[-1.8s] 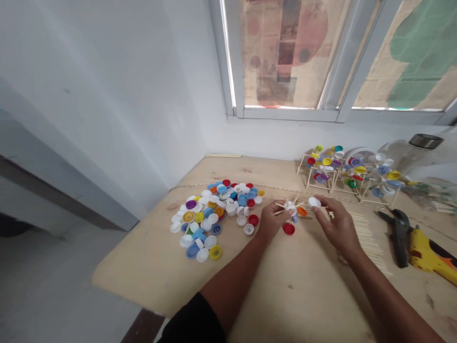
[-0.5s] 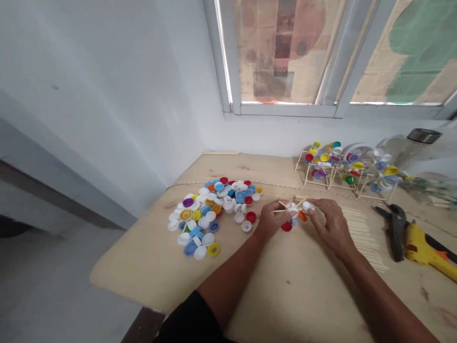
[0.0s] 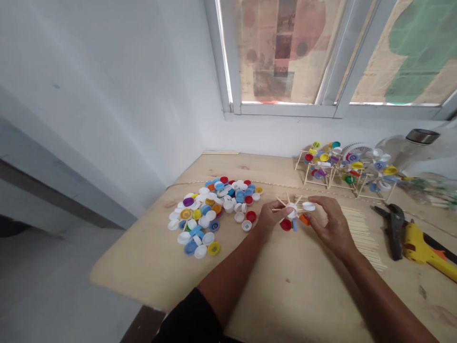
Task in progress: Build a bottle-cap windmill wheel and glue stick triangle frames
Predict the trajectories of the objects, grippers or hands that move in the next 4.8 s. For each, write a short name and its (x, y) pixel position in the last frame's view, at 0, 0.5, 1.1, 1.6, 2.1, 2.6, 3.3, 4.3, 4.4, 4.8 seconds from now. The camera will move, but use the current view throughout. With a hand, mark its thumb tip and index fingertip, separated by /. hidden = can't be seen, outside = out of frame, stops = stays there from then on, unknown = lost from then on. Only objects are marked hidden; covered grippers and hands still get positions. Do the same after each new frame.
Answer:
stick-spoke windmill wheel: (291, 211) (291, 211) (292, 211) (292, 212) (293, 213) (292, 214) (292, 215) (282, 201) (283, 201) (285, 204)
white bottle cap: (308, 207) (308, 208) (308, 209) (306, 210) (308, 212) (308, 213) (307, 213) (294, 194) (294, 195) (298, 199)
red bottle cap: (286, 225) (286, 225) (286, 225) (286, 225) (286, 225) (286, 225) (286, 225) (297, 222) (299, 222) (301, 223)
left hand: (293, 210)/(291, 208) (292, 209)/(292, 209) (293, 210)/(292, 210) (294, 210)/(293, 211) (294, 212)/(294, 211) (295, 213)/(294, 212) (295, 213)/(294, 213) (283, 202)/(278, 205) (284, 203)/(279, 204) (288, 206)/(282, 204)
right hand: (309, 214)/(309, 202) (311, 215)/(307, 205) (311, 215)/(305, 209) (310, 217)/(304, 212) (308, 218)/(306, 212) (308, 219)/(305, 214) (308, 220)/(304, 215) (299, 226)/(296, 225) (301, 223)/(299, 224) (303, 227)/(302, 220)

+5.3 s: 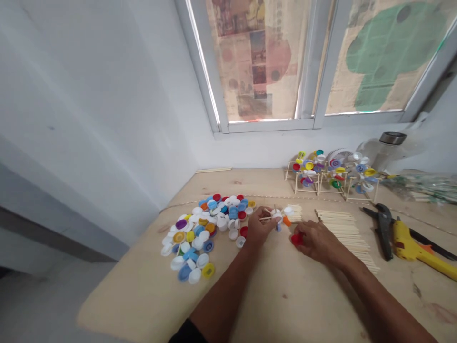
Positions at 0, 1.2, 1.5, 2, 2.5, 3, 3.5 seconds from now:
white bottle cap: (288, 211) (290, 222) (289, 223) (289, 226) (281, 215) stops
red bottle cap: (296, 239) (298, 217) (297, 218) (298, 218) (291, 232) (288, 235) (288, 235)
left hand: (280, 219)/(273, 216) (281, 224)/(277, 217) (281, 224)/(278, 216) (279, 220)/(275, 212) (269, 211)/(262, 207) stops
right hand: (299, 242)/(298, 240) (299, 223)/(299, 217) (299, 224)/(298, 216) (300, 224)/(299, 217) (292, 237)/(292, 232) (300, 231)/(297, 228) (397, 206)/(393, 209)

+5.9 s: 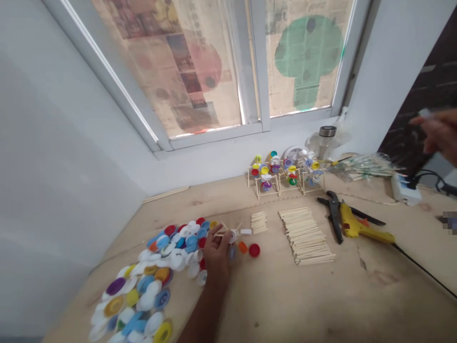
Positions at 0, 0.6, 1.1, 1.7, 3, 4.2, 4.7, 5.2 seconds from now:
yellow hot glue gun: (353, 225) (353, 225) (353, 225) (353, 225) (353, 225) (355, 226) (366, 241) (374, 239)
long translucent glue stick: hidden (409, 305) (406, 331) (402, 326) (372, 322) (369, 313) (359, 333) (350, 331)

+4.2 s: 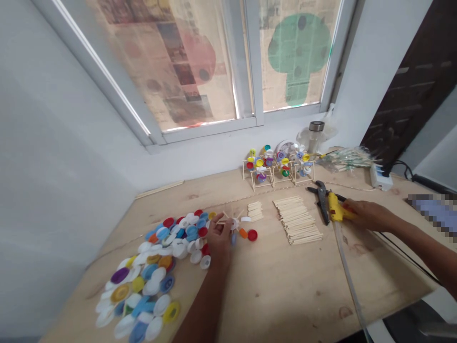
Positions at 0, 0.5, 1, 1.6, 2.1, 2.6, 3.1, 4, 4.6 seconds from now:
yellow hot glue gun: (338, 210) (348, 220) (354, 218) (356, 217) (334, 199) (323, 192) (317, 197) (306, 199) (310, 186)
long translucent glue stick: (348, 278) (340, 294) (333, 292) (328, 293) (330, 271) (318, 263) (312, 268) (304, 270) (303, 261)
left hand: (231, 219)/(224, 214) (231, 219)/(224, 215) (231, 220)/(224, 215) (231, 219)/(225, 216) (233, 220)/(226, 216) (229, 220)/(221, 216) (230, 220)/(221, 214) (220, 229)/(212, 219) (297, 215)/(301, 215)
right hand: (348, 215)/(344, 209) (356, 229)/(356, 221) (364, 234)/(362, 219) (362, 237)/(363, 219) (339, 217)/(344, 201) (324, 207)/(330, 193) (318, 214)/(323, 199) (308, 214)/(312, 198) (314, 205)/(319, 188)

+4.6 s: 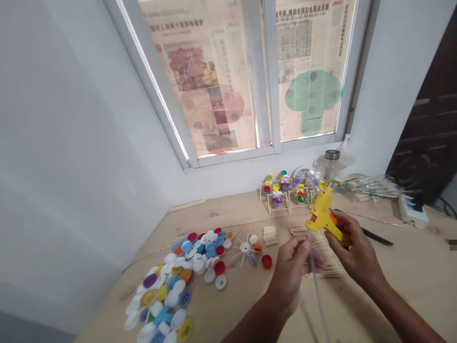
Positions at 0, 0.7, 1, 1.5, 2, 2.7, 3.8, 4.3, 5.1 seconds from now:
yellow hot glue gun: (322, 212) (333, 214) (333, 217) (334, 223) (333, 220) (331, 227) (338, 234) (338, 238) (339, 240)
long translucent glue stick: (317, 291) (298, 303) (294, 307) (292, 311) (299, 301) (303, 299) (299, 328) (301, 324) (301, 324)
left hand: (309, 240)/(315, 242) (317, 235)/(323, 241) (317, 236)/(321, 244) (322, 240)/(317, 252) (320, 247)/(321, 250) (321, 245)/(323, 253) (326, 256)/(325, 263) (325, 258)/(327, 269) (326, 261)/(328, 273)
right hand: (328, 233)/(332, 215) (336, 235)/(342, 214) (337, 238)/(343, 217) (339, 246)/(343, 223) (340, 245)/(343, 223) (337, 245)/(345, 219) (342, 251)/(340, 236) (343, 253)/(340, 238) (344, 253)/(352, 223)

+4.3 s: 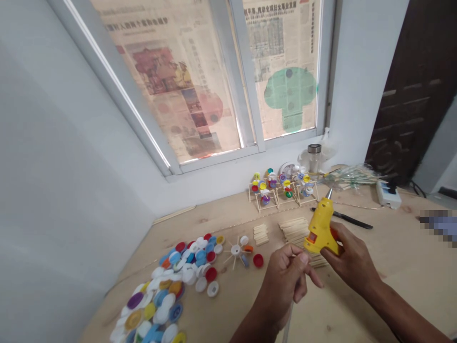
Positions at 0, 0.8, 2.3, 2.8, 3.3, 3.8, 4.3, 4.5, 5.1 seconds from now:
white bottle cap: (243, 240) (243, 240) (243, 240) (243, 240) (243, 240) (243, 240) (243, 240) (244, 240) (247, 231)
yellow hot glue gun: (321, 230) (320, 231) (313, 232) (318, 223) (314, 214) (321, 212) (321, 229) (316, 230) (298, 218)
long translucent glue stick: (288, 319) (287, 320) (291, 297) (297, 300) (343, 272) (358, 208) (355, 225) (350, 224) (335, 217)
left hand: (307, 252)/(310, 262) (307, 254)/(311, 266) (303, 253)/(306, 263) (300, 257)/(311, 263) (280, 266)/(288, 266) (228, 255)/(233, 261) (237, 255)/(235, 243) (238, 254)/(236, 241) (238, 248)/(237, 235)
right hand: (325, 244)/(322, 229) (326, 244)/(330, 214) (321, 245)/(318, 218) (310, 237)/(314, 221) (303, 227)/(305, 217) (320, 215)/(311, 221) (318, 238)/(323, 250) (313, 239)/(324, 257) (294, 227)/(301, 242)

